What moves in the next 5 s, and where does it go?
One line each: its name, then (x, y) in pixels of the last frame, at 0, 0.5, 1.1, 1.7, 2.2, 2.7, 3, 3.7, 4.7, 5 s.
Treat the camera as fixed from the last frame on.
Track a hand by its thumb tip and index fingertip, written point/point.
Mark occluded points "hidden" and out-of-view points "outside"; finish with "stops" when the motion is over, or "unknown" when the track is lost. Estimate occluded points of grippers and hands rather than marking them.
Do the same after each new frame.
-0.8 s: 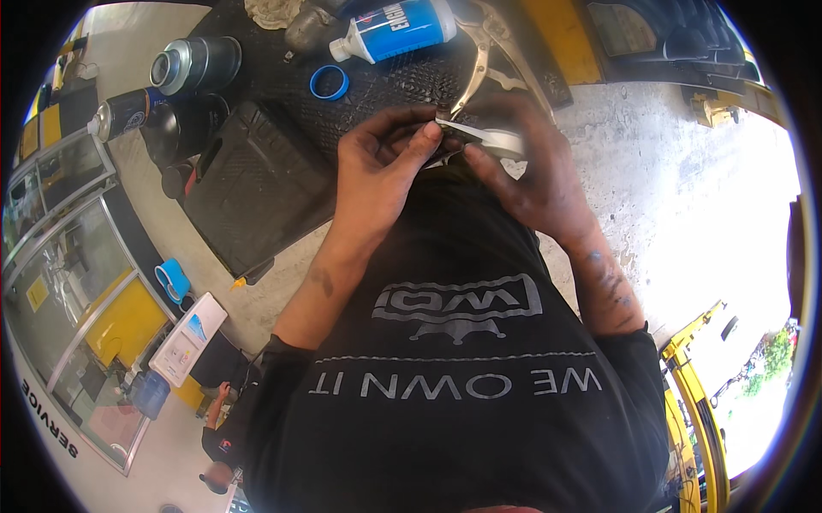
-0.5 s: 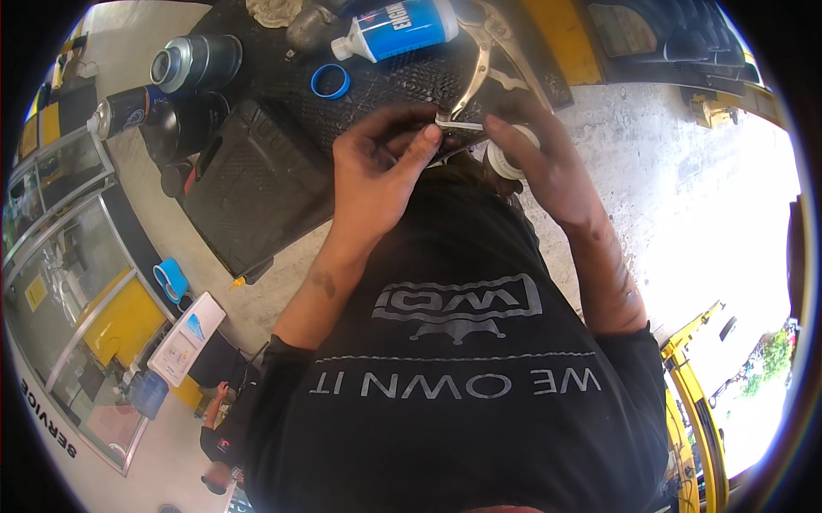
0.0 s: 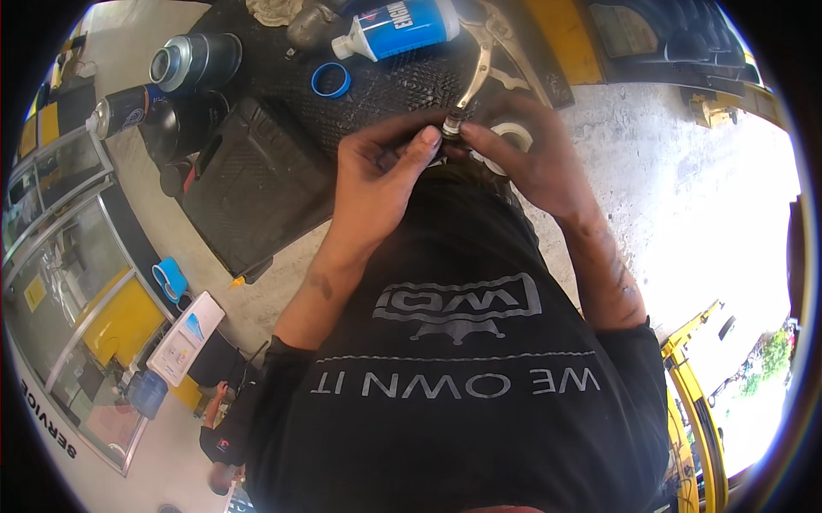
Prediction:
white thread seal tape roll: (506, 146) (503, 145) (494, 132) (487, 136) (484, 134) (491, 124) (492, 124) (489, 132) stops
small threaded metal plug: (452, 126) (444, 124) (440, 125) (433, 120) (424, 115) (435, 122) (433, 114) (432, 123) stops
left hand: (438, 134)/(444, 115) (452, 141)/(443, 112) (432, 135)/(437, 113) (434, 131)/(428, 105) (419, 125)/(415, 104) (422, 130)/(430, 112) (429, 129)/(428, 107) (428, 141)/(428, 114) (421, 137)/(427, 116) (436, 143)/(430, 116)
right hand: (466, 132)/(478, 129) (467, 130)/(475, 125) (457, 132)/(481, 96) (463, 124)/(471, 104) (469, 105)/(466, 117) (447, 125)/(469, 108) (451, 117)/(465, 111) (448, 125)/(462, 121) stops

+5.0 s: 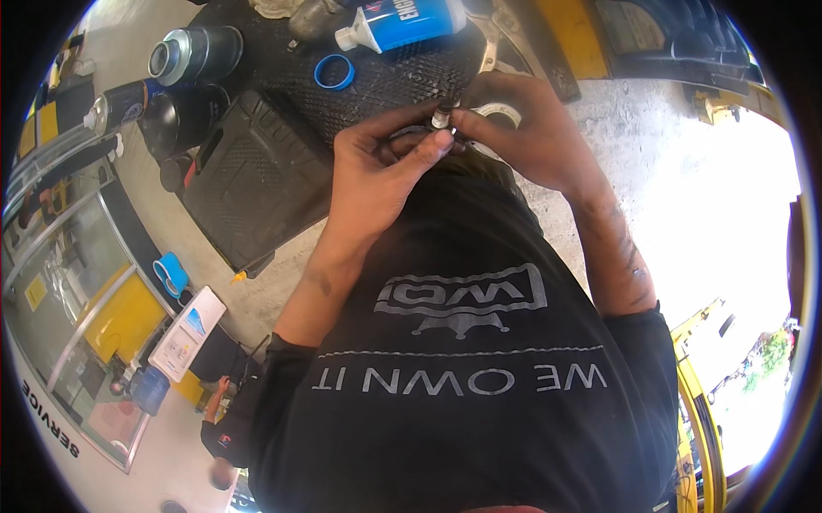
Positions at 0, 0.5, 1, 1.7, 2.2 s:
left hand: (444, 135)/(438, 108) (426, 134)/(431, 116) (427, 126)/(427, 108) (441, 134)/(440, 107) (424, 131)/(421, 113)

